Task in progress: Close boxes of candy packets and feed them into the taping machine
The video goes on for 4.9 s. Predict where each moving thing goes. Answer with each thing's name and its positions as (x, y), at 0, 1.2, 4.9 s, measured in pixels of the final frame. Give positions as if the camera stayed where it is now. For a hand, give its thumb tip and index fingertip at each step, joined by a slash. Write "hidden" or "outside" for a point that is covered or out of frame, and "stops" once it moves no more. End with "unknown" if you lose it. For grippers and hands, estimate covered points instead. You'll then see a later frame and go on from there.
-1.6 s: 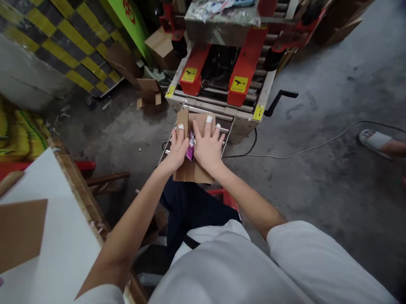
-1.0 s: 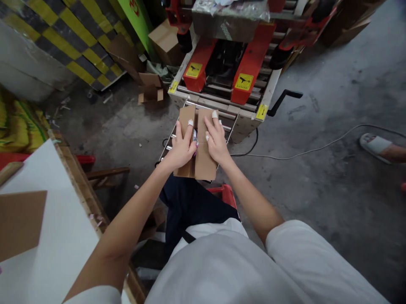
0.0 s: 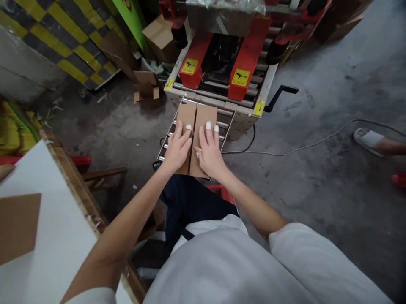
cardboard box of candy packets: (194, 140) (198, 90) hidden
cardboard box of candy packets: (17, 226) outside (190, 147)
left hand: (192, 137)/(194, 127) outside (195, 139)/(196, 118)
right hand: (195, 147)/(198, 126) (195, 132)/(199, 117) (206, 141)/(215, 130)

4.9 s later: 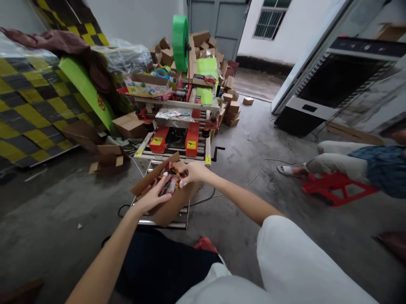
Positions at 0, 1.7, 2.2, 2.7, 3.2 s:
left hand: (169, 186)/(167, 171) (171, 181)/(175, 178) unknown
right hand: (178, 185)/(183, 177) (170, 176)/(168, 166) (167, 185)/(166, 169) (164, 195)/(157, 191) (175, 179)/(168, 181)

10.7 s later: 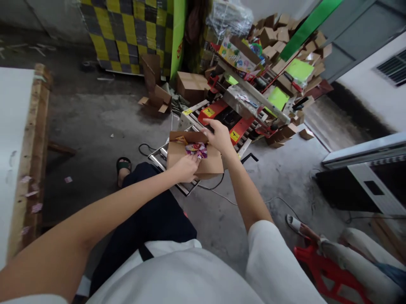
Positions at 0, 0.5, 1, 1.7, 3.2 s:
cardboard box of candy packets: (195, 155) (195, 160) (197, 160) (206, 151) (221, 123)
left hand: (196, 177)/(200, 158) (195, 176)/(199, 163) (188, 147)/(186, 142) (194, 159)/(189, 150) (156, 182)/(156, 174)
right hand: (202, 130)/(199, 125) (200, 161)/(193, 154) (198, 160)/(195, 153) (193, 175)/(200, 154) (213, 128)/(217, 117)

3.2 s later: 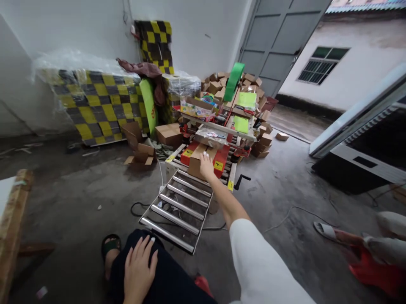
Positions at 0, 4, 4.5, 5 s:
cardboard box of candy packets: hidden (81, 265) (200, 199) (199, 199)
right hand: (197, 167)/(197, 156) (167, 219)/(170, 215) (226, 202)/(226, 201) (224, 201)/(225, 200)

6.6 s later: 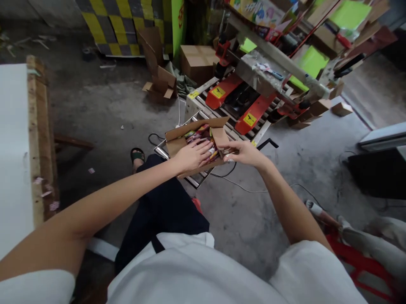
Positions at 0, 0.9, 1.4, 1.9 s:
cardboard box of candy packets: (198, 146) (200, 145) (199, 150) (210, 151)
left hand: (204, 158)/(213, 153) (201, 145)/(210, 140) (202, 133)/(204, 132) (208, 155)/(212, 147)
right hand: (220, 158)/(216, 147) (208, 152)/(218, 139) (207, 149)/(218, 138) (217, 136)/(225, 124)

